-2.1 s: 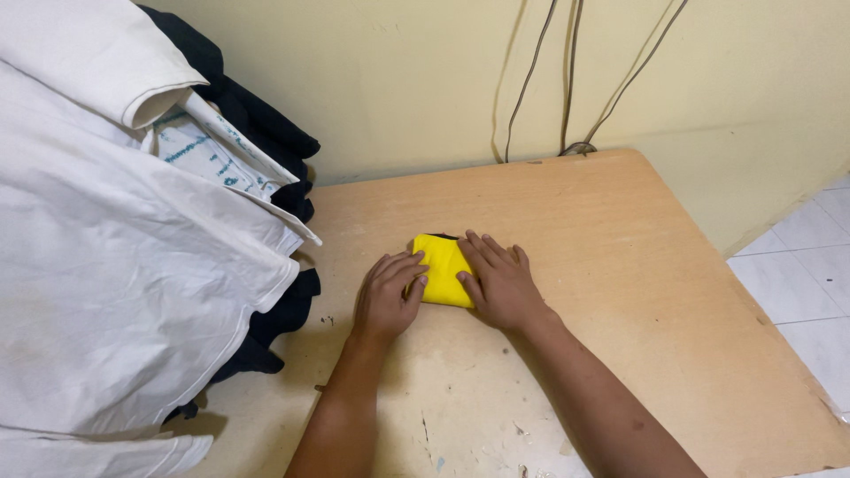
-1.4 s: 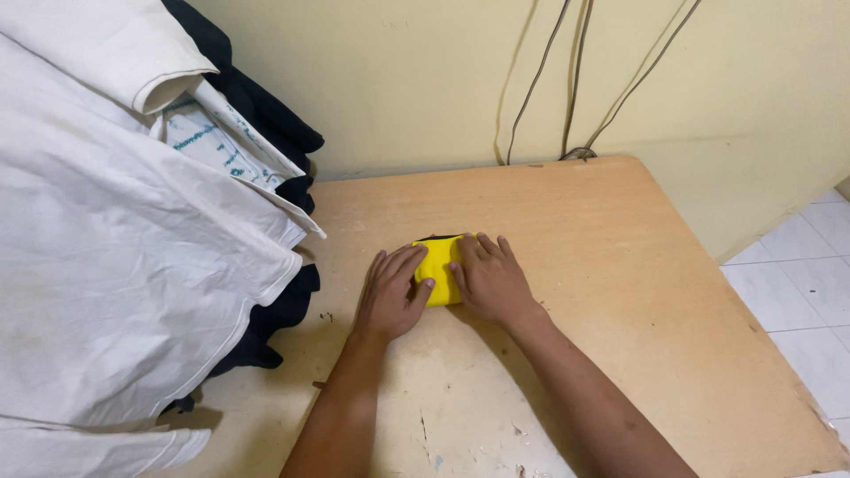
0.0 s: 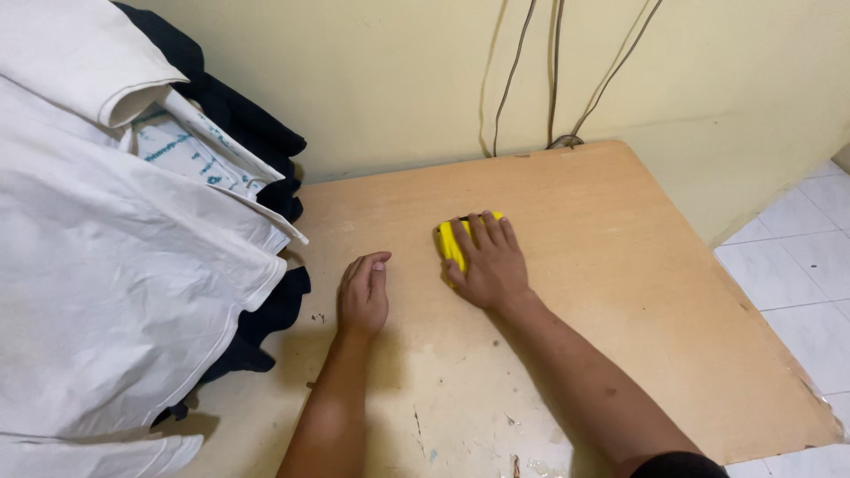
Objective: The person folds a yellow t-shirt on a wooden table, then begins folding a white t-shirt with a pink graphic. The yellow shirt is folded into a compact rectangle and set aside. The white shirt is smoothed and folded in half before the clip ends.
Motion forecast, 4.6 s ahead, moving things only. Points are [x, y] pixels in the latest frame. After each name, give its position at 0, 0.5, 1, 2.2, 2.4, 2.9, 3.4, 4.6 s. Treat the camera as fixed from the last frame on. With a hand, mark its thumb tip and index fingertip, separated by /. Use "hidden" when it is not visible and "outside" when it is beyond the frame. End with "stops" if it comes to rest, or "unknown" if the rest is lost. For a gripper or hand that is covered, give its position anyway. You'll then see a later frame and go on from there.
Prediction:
folded yellow t-shirt: [473, 244] [573, 204] [591, 164] [568, 143] stops
white t-shirt with pink graphic: [93, 246] [93, 246] [93, 246] [93, 246] [93, 246] [93, 246] [93, 246] [37, 234]
left hand: [377, 262]/[386, 256] [386, 267]/[391, 263] [386, 277]/[390, 273] [376, 280]/[375, 278] [368, 287]/[367, 280] [367, 322]/[359, 290] [327, 409]/[324, 385] outside
right hand: [452, 259]/[459, 218] [551, 217]/[568, 182] [570, 181]/[588, 149] [497, 214]/[502, 197] [453, 243]/[462, 206] [407, 270]/[424, 228] [387, 268]/[406, 267] [140, 294]/[166, 284]

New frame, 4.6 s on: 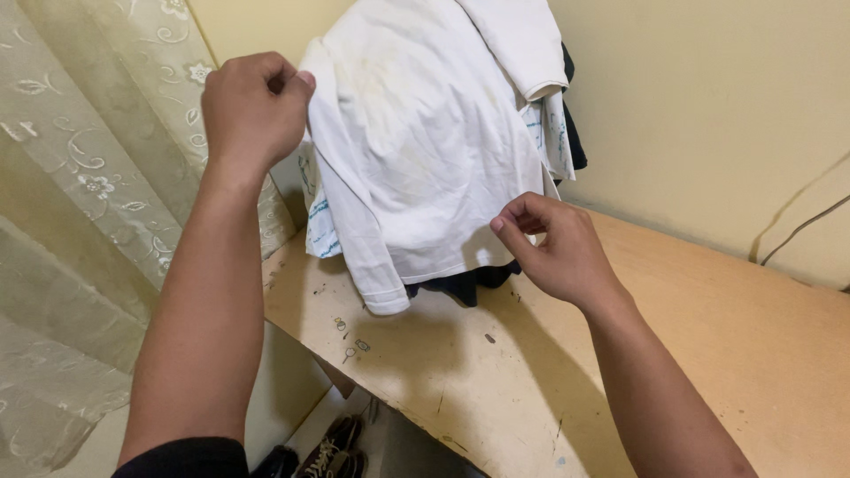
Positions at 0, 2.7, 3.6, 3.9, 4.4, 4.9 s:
white t-shirt with pink graphic: [425, 146] outside [772, 322] [713, 364] stops
pile of clothes: [436, 159] [436, 159] [436, 159] [436, 159] [485, 138] [437, 127]
left hand: [308, 78]/[299, 94] outside [671, 154]/[667, 107] [626, 282]/[627, 253] [482, 225]/[500, 193] [437, 218]/[454, 184]
right hand: [497, 221]/[504, 224] outside outside [759, 362]/[797, 328] [683, 355]/[704, 329] [685, 355]/[711, 334]

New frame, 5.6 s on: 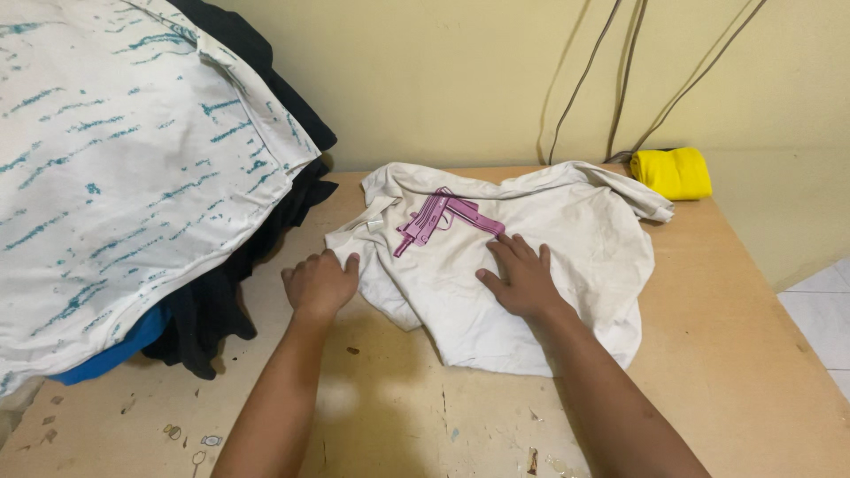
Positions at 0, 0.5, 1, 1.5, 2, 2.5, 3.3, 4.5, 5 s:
white t-shirt with pink graphic: [505, 266] [493, 262] [485, 259] [483, 264] [461, 284] [464, 298] [471, 287] [459, 286] [460, 309]
left hand: [353, 260]/[331, 264] [320, 259]/[312, 259] [307, 259]/[292, 251] [409, 276]/[395, 238] [379, 313]/[363, 271] [467, 331]/[409, 279] [398, 312]/[382, 233] [429, 312]/[414, 239] [407, 361]/[403, 279]
right hand: [481, 275]/[490, 245] [482, 274]/[491, 242] [509, 252]/[511, 236] [520, 264]/[541, 228] [495, 300]/[511, 264] [494, 254]/[497, 220] [515, 297]/[552, 250] [505, 262]/[511, 221] [519, 324]/[529, 271]

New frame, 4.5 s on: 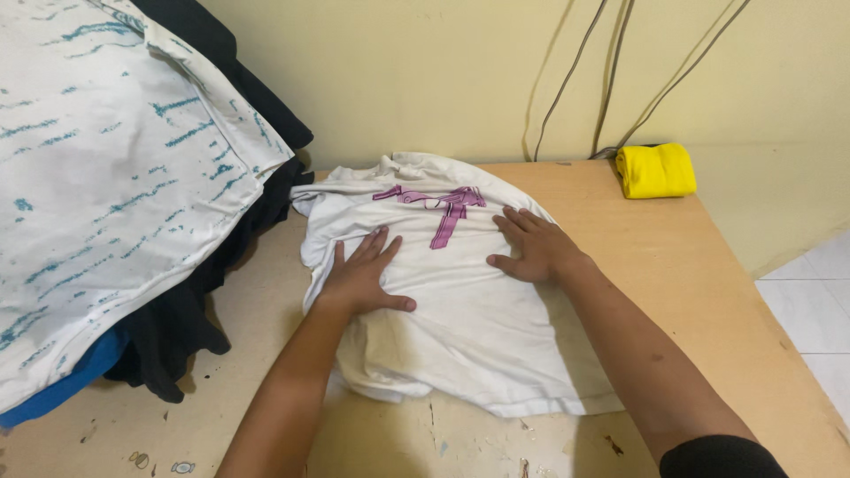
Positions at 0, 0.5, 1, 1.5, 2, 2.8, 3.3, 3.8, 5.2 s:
white t-shirt with pink graphic: [445, 285] [446, 310] [432, 314] [422, 286] [429, 285] [443, 248] [447, 254] [443, 257] [439, 239]
left hand: [414, 313]/[397, 237] [392, 366]/[386, 279] [481, 373]/[421, 313] [395, 344]/[382, 260] [373, 311]/[362, 268] [380, 287]/[354, 230] [375, 325]/[361, 269] [390, 294]/[367, 254] [397, 315]/[396, 307]
right hand: [491, 260]/[497, 216] [507, 325]/[516, 269] [479, 261]/[476, 226] [504, 272]/[514, 225] [515, 305]/[539, 280] [517, 254]/[539, 215] [524, 285]/[566, 245] [502, 286]/[529, 238] [504, 275]/[509, 264]

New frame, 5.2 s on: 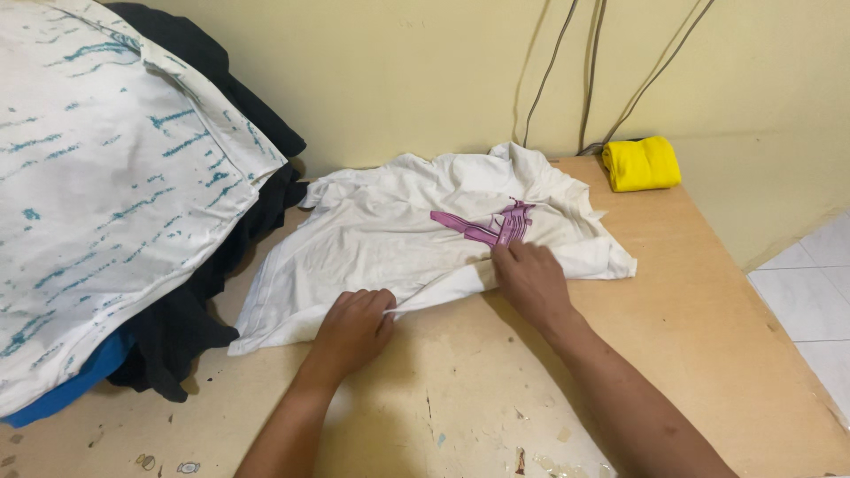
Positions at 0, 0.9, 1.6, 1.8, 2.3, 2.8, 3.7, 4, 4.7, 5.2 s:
white t-shirt with pink graphic: [428, 239] [429, 230] [429, 229] [430, 227] [432, 227] [441, 256] [444, 293] [437, 278] [443, 275] [450, 271]
left hand: [389, 314]/[388, 307] [385, 297]/[395, 276] [374, 291]/[385, 270] [373, 289]/[385, 268] [361, 292]/[375, 272] [306, 349]/[328, 325] [396, 303]/[373, 256] [391, 280]/[362, 236] [384, 324]/[360, 279] [387, 328]/[365, 282]
right hand: [493, 271]/[497, 260] [476, 254]/[472, 238] [485, 261]/[474, 233] [492, 253]/[491, 233] [545, 254]/[533, 233] [567, 360]/[549, 334] [518, 278]/[536, 230] [507, 254]/[518, 208] [542, 322]/[538, 271] [592, 415]/[576, 377]

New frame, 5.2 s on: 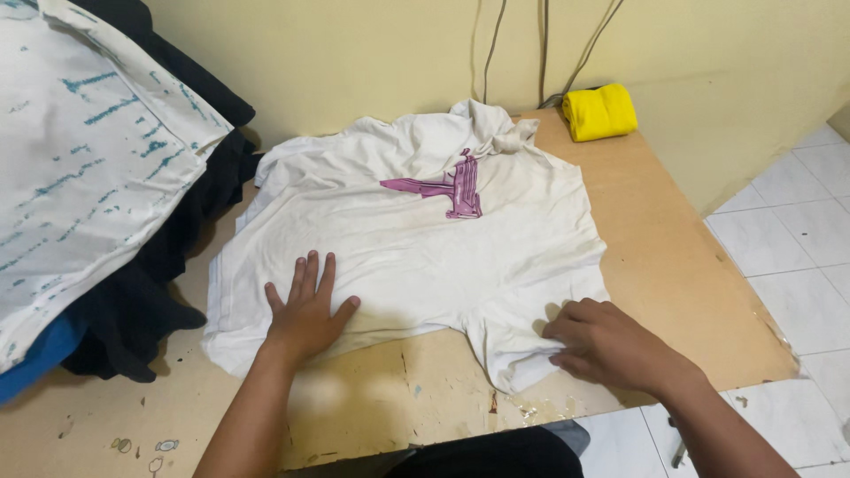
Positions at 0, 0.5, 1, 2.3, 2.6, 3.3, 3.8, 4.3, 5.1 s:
left hand: [354, 302]/[327, 258] [478, 372]/[474, 363] [497, 402]/[497, 396] [486, 380]/[477, 370] [481, 366]/[467, 348] [244, 364]/[241, 331] [211, 345]/[195, 343] [212, 368]/[191, 351] [198, 373]/[198, 362]
right hand: [556, 365]/[540, 331] [558, 315]/[548, 290] [547, 307]/[543, 268] [591, 359]/[583, 347] [579, 349]/[585, 326] [560, 380]/[552, 346] stops

